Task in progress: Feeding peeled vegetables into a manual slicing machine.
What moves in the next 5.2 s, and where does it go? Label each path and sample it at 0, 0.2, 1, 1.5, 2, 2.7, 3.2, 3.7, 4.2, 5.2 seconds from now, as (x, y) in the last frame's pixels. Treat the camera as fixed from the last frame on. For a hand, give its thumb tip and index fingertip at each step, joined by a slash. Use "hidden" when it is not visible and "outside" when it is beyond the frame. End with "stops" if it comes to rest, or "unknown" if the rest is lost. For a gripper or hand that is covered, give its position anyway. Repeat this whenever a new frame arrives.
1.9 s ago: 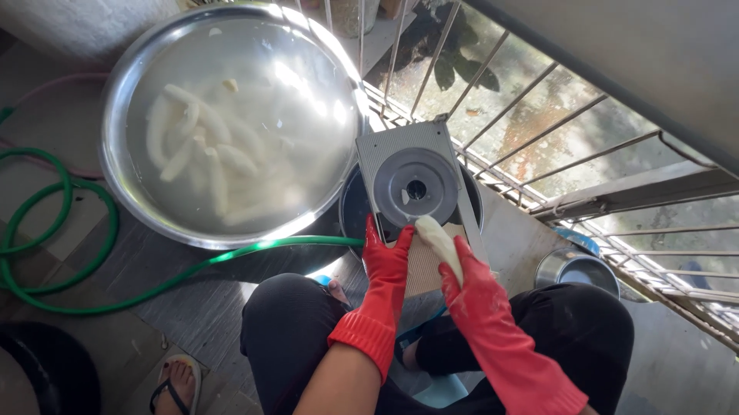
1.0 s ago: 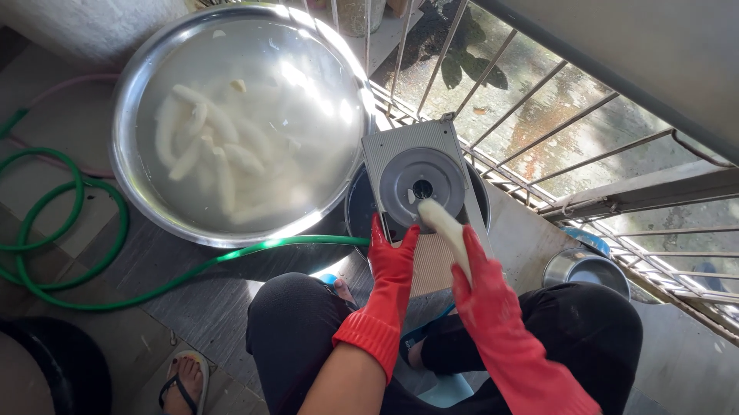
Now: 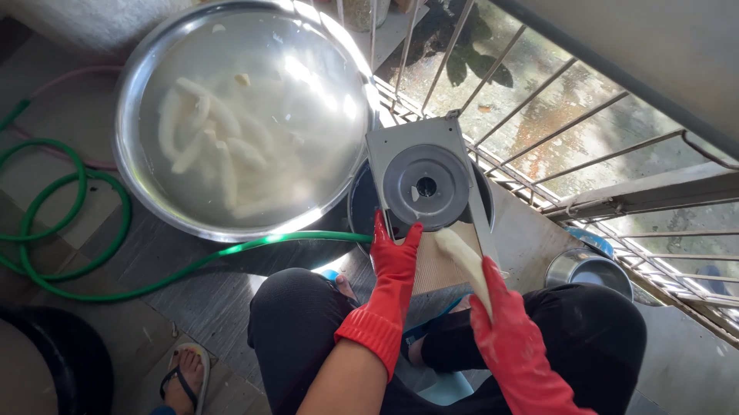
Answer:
peeled white banana: (466, 261) (461, 220) (459, 234) (455, 213) (457, 237) (456, 217) (458, 227) (461, 256) (460, 253) (460, 262)
right hand: (471, 301)/(488, 258) (464, 259)/(480, 226) (461, 266)/(475, 235) (457, 260)/(475, 220) (462, 277)/(479, 237) (460, 261)/(479, 221) (460, 268)/(476, 227) (463, 299)/(480, 255) (459, 290)/(477, 250) (457, 304)/(481, 261)

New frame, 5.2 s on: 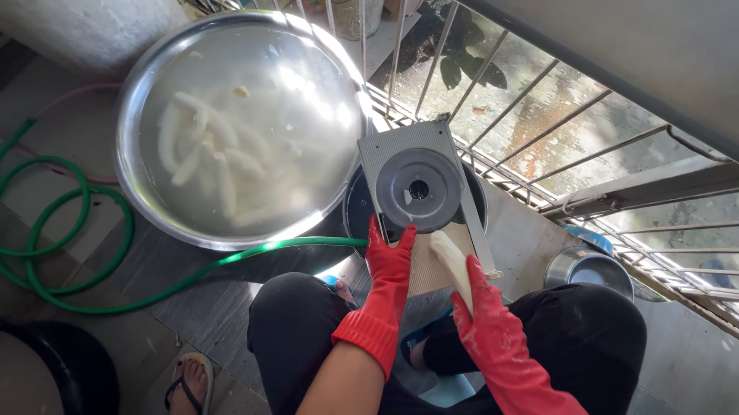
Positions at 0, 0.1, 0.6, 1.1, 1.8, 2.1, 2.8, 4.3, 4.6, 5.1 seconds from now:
peeled white banana: (454, 262) (454, 263) (452, 248) (443, 222) (452, 262) (451, 244) (448, 229) (450, 261) (444, 229) (436, 207)
right hand: (453, 304)/(474, 260) (452, 301)/(473, 258) (451, 283)/(472, 242) (444, 255)/(460, 224) (450, 297)/(471, 253) (448, 282)/(469, 240) (445, 260)/(464, 230) (447, 294)/(468, 250) (442, 259)/(458, 228) (434, 235)/(452, 204)

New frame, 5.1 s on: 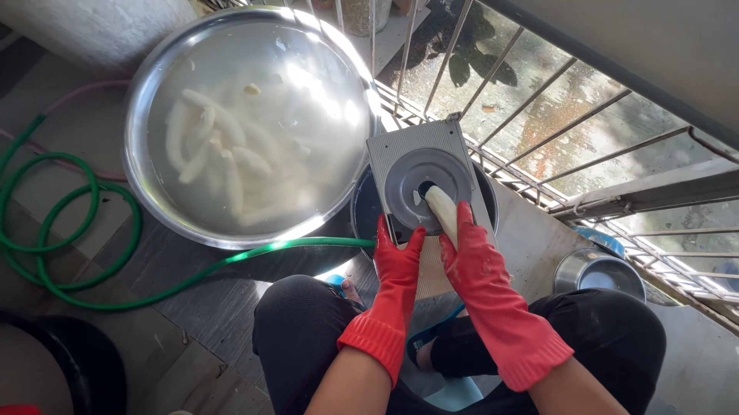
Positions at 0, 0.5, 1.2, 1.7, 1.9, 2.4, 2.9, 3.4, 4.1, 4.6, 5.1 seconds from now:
peeled white banana: (446, 212) (454, 232) (455, 247) (456, 220) (462, 262) (463, 255) (455, 235) (452, 210) (463, 267) (462, 243) (455, 225)
right hand: (443, 240)/(462, 209) (455, 261)/(470, 225) (453, 280)/(473, 239) (452, 255)/(475, 215) (460, 289)/(481, 247) (459, 283)/(482, 243) (456, 266)/(471, 238) (452, 244)/(469, 216) (462, 294)/(480, 252) (459, 272)/(481, 233) (457, 255)/(473, 226)

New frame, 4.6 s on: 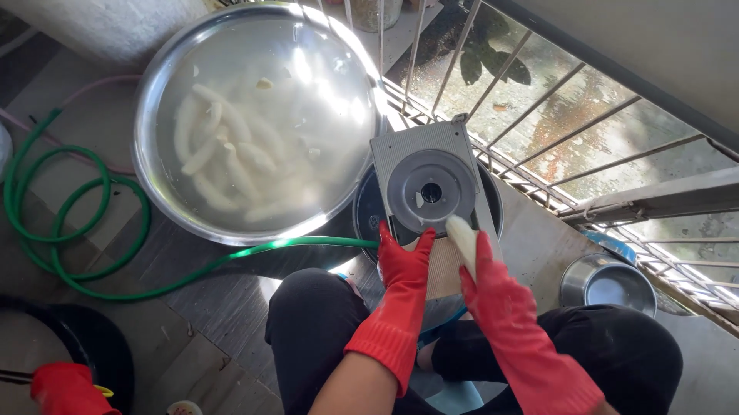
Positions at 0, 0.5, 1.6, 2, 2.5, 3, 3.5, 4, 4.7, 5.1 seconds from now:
peeled white banana: (464, 242) (457, 224) (459, 254) (457, 241) (464, 265) (460, 244) (453, 223) (457, 227) (453, 230) (453, 237)
right hand: (460, 272)/(483, 233) (458, 254)/(476, 225) (457, 286)/(477, 244) (456, 273)/(477, 231) (459, 286)/(478, 259) (457, 267)/(475, 242) (452, 251)/(468, 235) (454, 255)/(473, 228) (450, 256)/(466, 229) (450, 261)/(466, 234)

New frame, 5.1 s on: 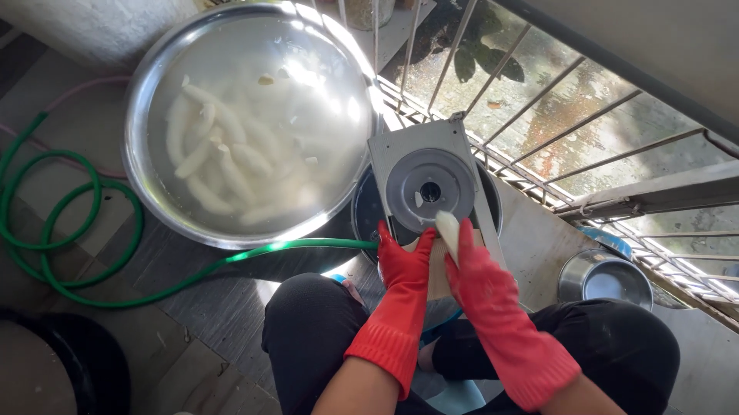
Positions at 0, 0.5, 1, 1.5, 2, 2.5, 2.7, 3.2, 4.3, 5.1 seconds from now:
peeled white banana: (450, 234) (447, 220) (448, 216) (455, 245) (458, 259) (454, 216) (452, 210) (450, 225) (459, 248) (452, 227)
right hand: (448, 259)/(463, 231) (444, 247)/(459, 222) (445, 243)/(461, 218) (452, 268)/(467, 241) (454, 279)/(471, 241) (451, 244)/(468, 212) (452, 240)/(467, 210) (450, 254)/(464, 227) (460, 275)/(472, 242) (455, 255)/(466, 229)

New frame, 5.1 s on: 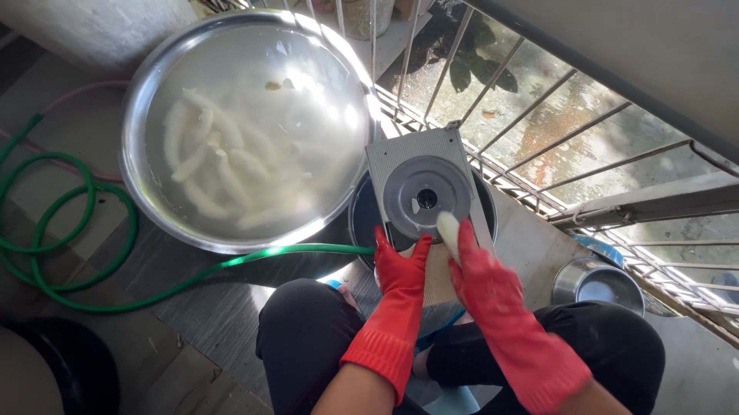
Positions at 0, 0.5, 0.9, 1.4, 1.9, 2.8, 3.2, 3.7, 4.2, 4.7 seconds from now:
peeled white banana: (450, 233) (450, 248) (448, 235) (453, 247) (453, 260) (454, 262) (455, 249) (453, 258) (456, 259) (454, 243)
right hand: (453, 261)/(464, 235) (451, 275)/(461, 242) (448, 262)/(461, 235) (451, 274)/(467, 244) (454, 281)/(467, 251) (454, 292)/(471, 252) (452, 272)/(466, 245) (453, 275)/(468, 254) (455, 279)/(470, 239) (454, 260)/(467, 234)

